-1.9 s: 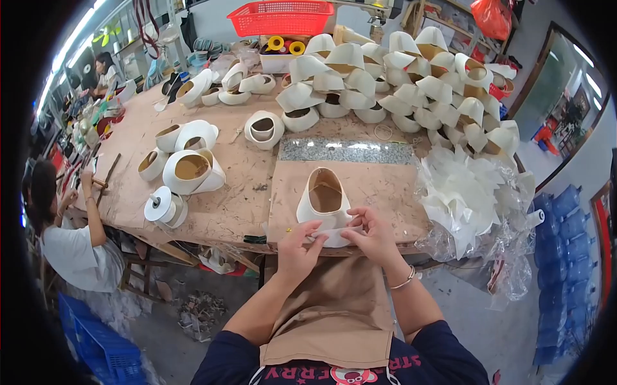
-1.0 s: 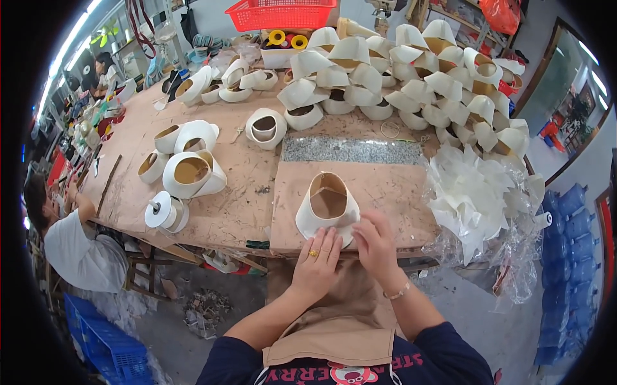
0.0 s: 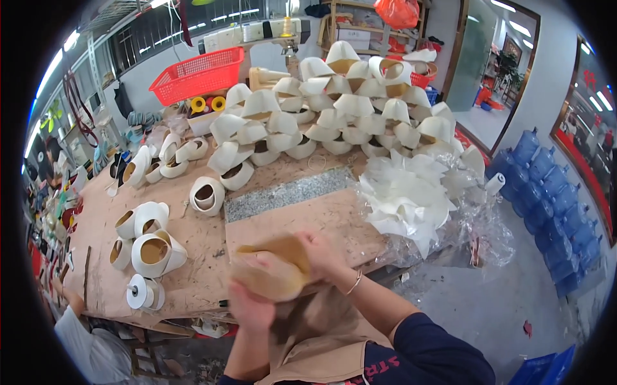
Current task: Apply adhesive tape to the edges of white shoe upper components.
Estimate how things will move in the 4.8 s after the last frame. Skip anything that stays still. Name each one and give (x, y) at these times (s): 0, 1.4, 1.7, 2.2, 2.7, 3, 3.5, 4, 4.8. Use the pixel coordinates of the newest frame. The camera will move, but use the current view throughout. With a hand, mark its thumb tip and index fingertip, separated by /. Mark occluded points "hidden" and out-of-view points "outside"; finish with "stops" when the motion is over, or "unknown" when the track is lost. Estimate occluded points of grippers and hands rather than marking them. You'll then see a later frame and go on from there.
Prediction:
white shoe upper with tan lining: (272, 268) (265, 265) (262, 266) (285, 224) (307, 231) (288, 243) (284, 229) (280, 229) (300, 232)
left hand: (231, 283)/(251, 259) (236, 250)/(257, 239) (227, 248)/(251, 237) (244, 256)/(248, 249) (295, 263)/(293, 253) (291, 262)/(290, 260) (292, 252)/(290, 253) (291, 254)/(291, 252) (309, 258)/(304, 253)
right hand: (298, 247)/(298, 240) (282, 259)/(279, 258) (282, 279)/(277, 267) (295, 253)/(292, 249) (324, 264)/(315, 257) (325, 261)/(318, 254) (315, 243)/(313, 237) (314, 244)/(311, 246) (320, 270)/(316, 261)

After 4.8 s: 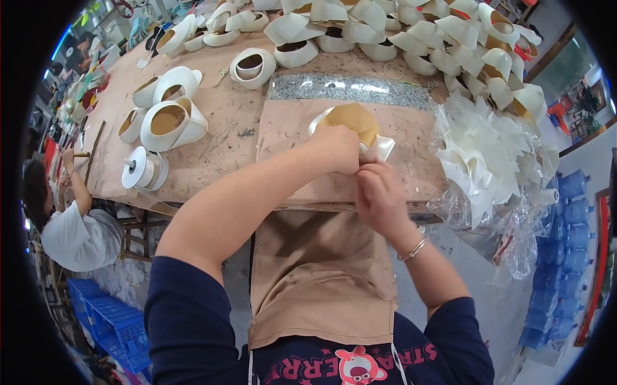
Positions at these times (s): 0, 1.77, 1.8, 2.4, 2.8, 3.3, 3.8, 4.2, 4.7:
white shoe upper with tan lining: (353, 132) (361, 136) (361, 136) (348, 135) (350, 132) (347, 124) (327, 127) (331, 127) (323, 130)
left hand: (347, 167)/(343, 160) (324, 150)/(325, 150) (324, 149)/(326, 148) (314, 156)/(315, 160) (321, 154)/(320, 153) (307, 136)/(310, 136) (301, 150)/(299, 149) (303, 150)/(302, 149) (288, 145)/(285, 148)
right hand: (356, 185)/(357, 173) (333, 186)/(340, 162) (333, 186)/(340, 162) (337, 186)/(339, 162) (333, 180)/(335, 163) (318, 182)/(328, 154) (321, 177)/(326, 155) (306, 172)/(312, 152) (307, 173)/(313, 151)

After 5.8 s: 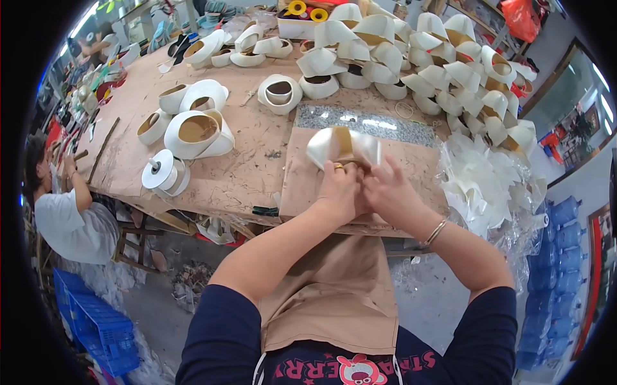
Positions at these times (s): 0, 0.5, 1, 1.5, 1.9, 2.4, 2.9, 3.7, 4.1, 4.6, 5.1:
white shoe upper with tan lining: (343, 152) (337, 143) (341, 166) (347, 171) (344, 171) (355, 173) (360, 186) (368, 186) (377, 178) (345, 174) (353, 194)
left hand: (366, 207)/(353, 176) (335, 178)/(339, 175) (321, 207)/(322, 203) (340, 230)/(340, 198) (344, 230)/(341, 199) (350, 233)/(348, 203) (348, 236)/(354, 206) (361, 238)/(356, 202) (355, 206)/(364, 207) (352, 202)/(349, 172) (328, 191)/(332, 183)
right hand: (379, 197)/(372, 182) (372, 143)/(378, 135) (350, 200)/(356, 190) (352, 199)/(355, 190) (348, 192)/(352, 187) (373, 201)/(373, 195) (375, 204)/(375, 200) (389, 180)/(387, 178) (419, 168)/(400, 159) (346, 196)/(353, 184) (383, 187)/(383, 182)

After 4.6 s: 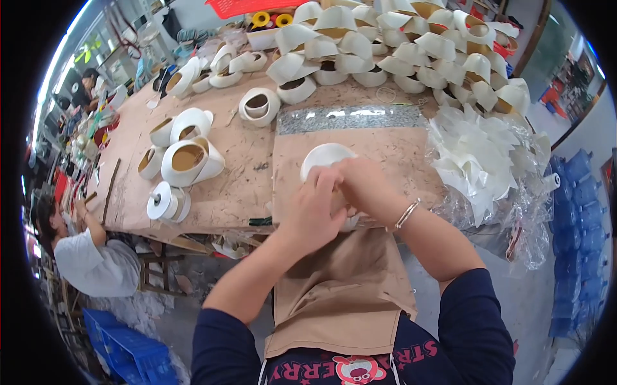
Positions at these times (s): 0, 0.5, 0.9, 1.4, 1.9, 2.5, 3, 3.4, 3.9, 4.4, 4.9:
white shoe upper with tan lining: (330, 173) (345, 191) (349, 196) (339, 204) (345, 202) (353, 204) (358, 199) (365, 199) (373, 200) (354, 195) (339, 187)
left hand: (340, 200)/(329, 172) (319, 193)/(321, 184) (326, 187)/(324, 185) (344, 236)/(327, 208) (352, 240)/(334, 195) (331, 220)/(342, 198) (340, 208)/(353, 192) (349, 203)/(358, 191) (361, 201)/(376, 188) (327, 171)/(337, 156) (335, 179)/(323, 158)
right hand: (337, 194)/(342, 182) (375, 178)/(374, 173) (365, 178)/(371, 174) (327, 187)/(334, 180) (338, 182)/(341, 171) (345, 186)/(354, 180) (366, 183)/(362, 167) (375, 186)/(371, 169) (395, 200)/(392, 171) (383, 194)/(394, 192) (357, 191)/(360, 187)

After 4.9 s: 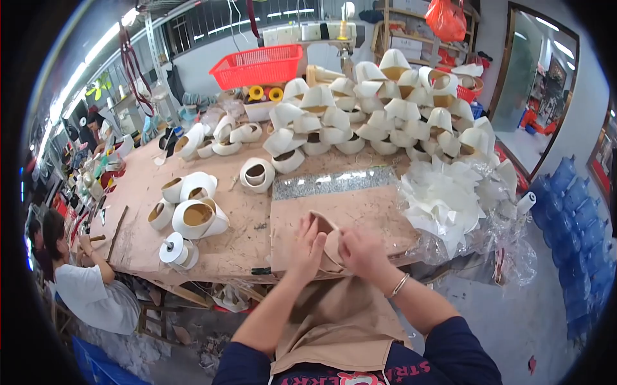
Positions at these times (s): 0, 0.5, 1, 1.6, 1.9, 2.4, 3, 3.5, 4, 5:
white shoe upper with tan lining: (328, 242) (332, 280) (324, 236) (306, 227) (312, 215) (316, 200) (251, 177) (247, 171) stops
white shoe upper with tan lining: (198, 218) (198, 218) (198, 218) (198, 218) (198, 218) (198, 218) (198, 218) (198, 218) (206, 214) (320, 223)
left hand: (324, 235)/(314, 218) (313, 251)/(318, 252) (303, 238)/(309, 235) (290, 204)/(296, 204) (297, 190)/(301, 191) (322, 206)/(311, 205) (275, 205)/(273, 201) (262, 185)/(251, 170) (195, 212)/(194, 215) (321, 217)/(320, 205)
right hand: (343, 243)/(345, 240) (337, 240)/(333, 247) (324, 240)/(326, 243) (320, 263)/(324, 262) (331, 195)/(320, 202) (323, 196)/(318, 202) (322, 182)/(317, 188) (312, 232)/(312, 232) (232, 229)/(228, 221) (400, 252)/(400, 246)

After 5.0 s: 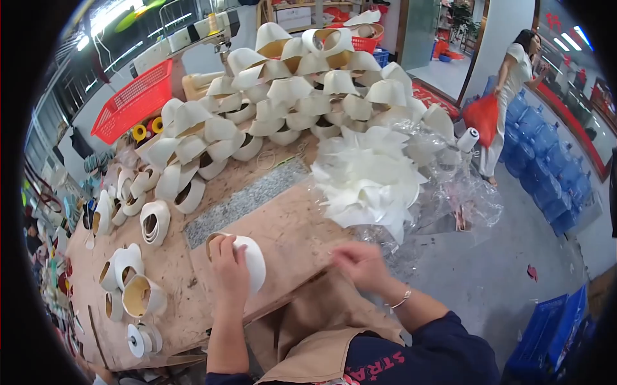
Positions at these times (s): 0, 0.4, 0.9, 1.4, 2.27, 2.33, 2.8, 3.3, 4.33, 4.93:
white shoe upper with tan lining: (239, 262) (233, 260) (233, 260) (233, 260) (233, 260) (233, 260) (233, 260) (237, 264) (248, 242) (203, 268)
thin white adhesive patch: hidden hidden (390, 165) (383, 166) (261, 279) (260, 278) (267, 273) (262, 275) hidden hidden
left hand: (241, 251)/(234, 238) (300, 228)/(302, 213) (377, 170)/(383, 165) (374, 165)/(376, 166) (263, 289)/(252, 282) (261, 285)/(249, 278) (264, 280)/(253, 273) (298, 298)/(271, 275) (241, 267)/(246, 255) (224, 258)/(227, 253)
right hand: (337, 256)/(334, 249) (408, 172)/(411, 164) (390, 177)/(393, 170) (394, 181)/(398, 178) (280, 271)/(281, 260) (275, 265)/(276, 254) (275, 263)/(275, 251) (286, 286)/(270, 275) (248, 214)/(247, 225) (227, 228)/(225, 222)

